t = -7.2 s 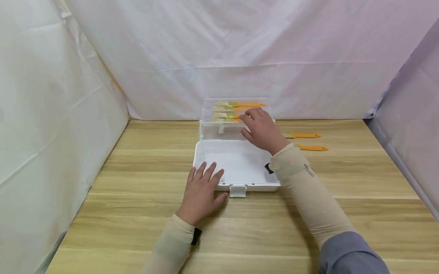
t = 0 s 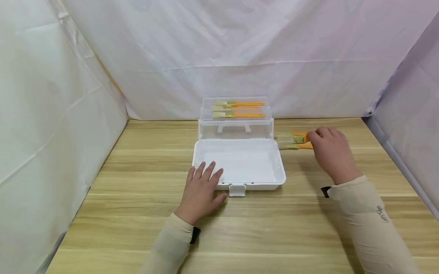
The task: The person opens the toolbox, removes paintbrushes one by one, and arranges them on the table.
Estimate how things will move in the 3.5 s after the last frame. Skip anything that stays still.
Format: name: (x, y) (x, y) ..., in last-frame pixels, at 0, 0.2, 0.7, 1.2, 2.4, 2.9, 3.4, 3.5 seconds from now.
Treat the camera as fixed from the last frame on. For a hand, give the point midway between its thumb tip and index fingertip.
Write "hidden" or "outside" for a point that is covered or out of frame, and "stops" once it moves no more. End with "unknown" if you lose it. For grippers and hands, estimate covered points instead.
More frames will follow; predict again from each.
orange-handled paintbrush: (305, 139) (308, 145) (304, 156) (302, 159) (299, 160) stops
right hand: (314, 142) (314, 148) (309, 159) (307, 158) (301, 139) (273, 124) (254, 118) (252, 116)

